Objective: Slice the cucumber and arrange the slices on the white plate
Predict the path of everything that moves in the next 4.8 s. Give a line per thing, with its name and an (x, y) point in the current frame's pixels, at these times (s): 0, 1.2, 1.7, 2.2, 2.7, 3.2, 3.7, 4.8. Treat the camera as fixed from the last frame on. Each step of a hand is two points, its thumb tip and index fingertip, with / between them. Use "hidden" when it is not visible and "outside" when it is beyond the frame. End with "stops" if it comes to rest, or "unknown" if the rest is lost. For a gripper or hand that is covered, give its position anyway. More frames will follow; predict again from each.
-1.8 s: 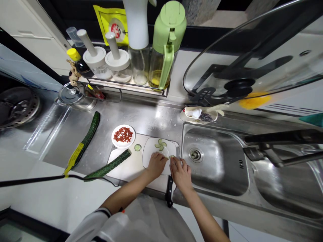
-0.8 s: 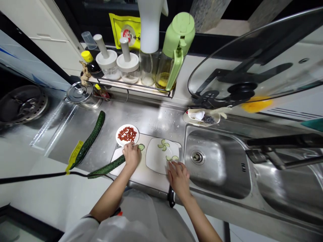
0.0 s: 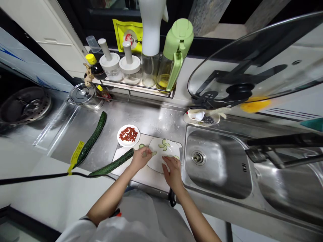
thin cucumber slice: (154, 153) (169, 164) (173, 158) (173, 158) (174, 158) (173, 157) (172, 154) (172, 154)
left hand: (150, 154)/(151, 153) (169, 160)/(167, 159) (172, 155)/(174, 155) (172, 153)/(173, 154) (173, 153)/(173, 154) (173, 153)/(172, 154) (168, 151)/(168, 152) (141, 149)/(142, 148)
right hand: (164, 164)/(162, 158) (174, 168)/(173, 168) (176, 164)/(174, 163) (176, 162)/(173, 161) (176, 162)/(174, 162) (175, 162)/(174, 161) (176, 163)/(175, 162) (170, 168)/(168, 167)

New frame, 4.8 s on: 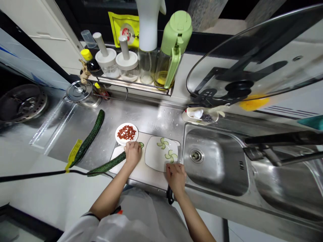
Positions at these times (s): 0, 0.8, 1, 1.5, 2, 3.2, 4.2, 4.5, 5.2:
thin cucumber slice: (141, 145) (158, 159) (157, 159) (159, 160) (159, 163) (157, 163) (157, 164) (158, 164) (156, 160)
left hand: (139, 148)/(140, 146) (157, 158)/(156, 159) (157, 154)/(156, 161) (159, 158)/(158, 155) (158, 161)/(158, 162) (156, 160)/(156, 161) (157, 160)/(157, 161) (156, 160)/(157, 161) (138, 146)/(138, 143)
right hand: (168, 167)/(166, 166) (161, 160)/(159, 160) (161, 161)/(159, 161) (162, 161)/(160, 164) (160, 165)/(159, 171) (159, 170)/(156, 164) (161, 175)/(157, 168) (161, 175)/(157, 168) (162, 172)/(159, 167)

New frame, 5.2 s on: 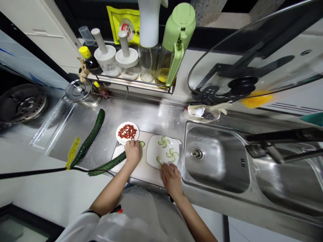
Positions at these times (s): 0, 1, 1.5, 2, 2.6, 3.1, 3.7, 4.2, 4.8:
thin cucumber slice: (141, 144) (151, 149) (158, 157) stops
left hand: (139, 145)/(139, 142) (149, 152)/(150, 151) (157, 153)/(157, 160) (159, 157)/(158, 156) (155, 162)/(155, 161) (155, 162)/(155, 162) (155, 162)/(155, 161) (155, 163)/(155, 162) (139, 147)/(138, 145)
right hand: (163, 171)/(161, 166) (162, 161)/(158, 157) (161, 157)/(160, 158) (163, 160)/(161, 161) (163, 160)/(161, 161) (162, 159)/(161, 161) (162, 160)/(162, 161) (162, 160)/(162, 162) (168, 169)/(166, 169)

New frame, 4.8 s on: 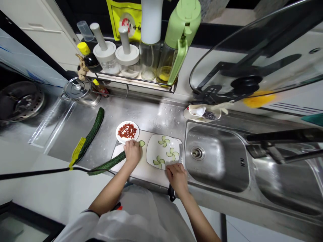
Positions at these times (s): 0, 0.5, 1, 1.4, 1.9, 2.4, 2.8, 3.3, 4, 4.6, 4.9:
thin cucumber slice: (142, 143) (142, 143) (142, 143) (141, 143) (150, 148) (155, 156) (157, 156) (156, 153) (152, 149) stops
left hand: (139, 146)/(138, 144) (140, 146)/(139, 143) (140, 144)/(140, 143) (139, 144)/(139, 144) (147, 151)/(148, 151) (155, 152)/(154, 156) (156, 154)/(156, 154) (154, 153)/(154, 151) (147, 150)/(149, 150) stops
right hand: (169, 168)/(166, 169) (167, 168)/(164, 169) (167, 168)/(164, 169) (166, 168)/(164, 169) (162, 160)/(159, 156) (159, 156)/(157, 156) (159, 156)/(157, 156) (159, 154)/(157, 155) (155, 148)/(156, 150) (159, 149)/(159, 149) (156, 157)/(154, 150)

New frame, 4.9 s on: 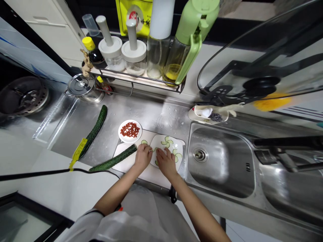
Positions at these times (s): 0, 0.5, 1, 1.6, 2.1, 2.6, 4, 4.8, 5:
thin cucumber slice: (144, 142) (144, 142) (144, 142) (145, 143) (149, 151) (153, 161) (155, 148) stops
left hand: (150, 151)/(152, 149) (151, 150)/(152, 148) (142, 144)/(143, 141) (142, 143)/(142, 142) (147, 153)/(149, 153) (154, 154)/(152, 159) (154, 146)/(155, 146) (154, 146)/(156, 143) (154, 145)/(156, 142)
right hand: (158, 157)/(156, 150) (159, 157)/(156, 149) (159, 160)/(158, 155) (158, 166)/(156, 162) (159, 162)/(156, 156) (158, 162)/(155, 161) (158, 154)/(156, 153) stops

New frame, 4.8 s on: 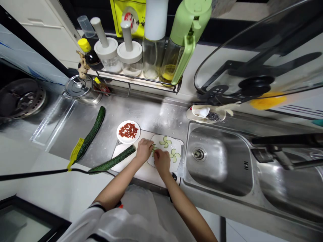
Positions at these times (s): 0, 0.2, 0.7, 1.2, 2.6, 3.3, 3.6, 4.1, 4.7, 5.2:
left hand: (153, 146)/(155, 144) (153, 146)/(155, 142) (153, 146)/(154, 146) (134, 140)/(135, 139) (152, 151)/(153, 152) (152, 150)/(153, 152) (152, 151)/(153, 152) (142, 147)/(143, 147) (127, 139)/(127, 139) (128, 140)/(128, 141)

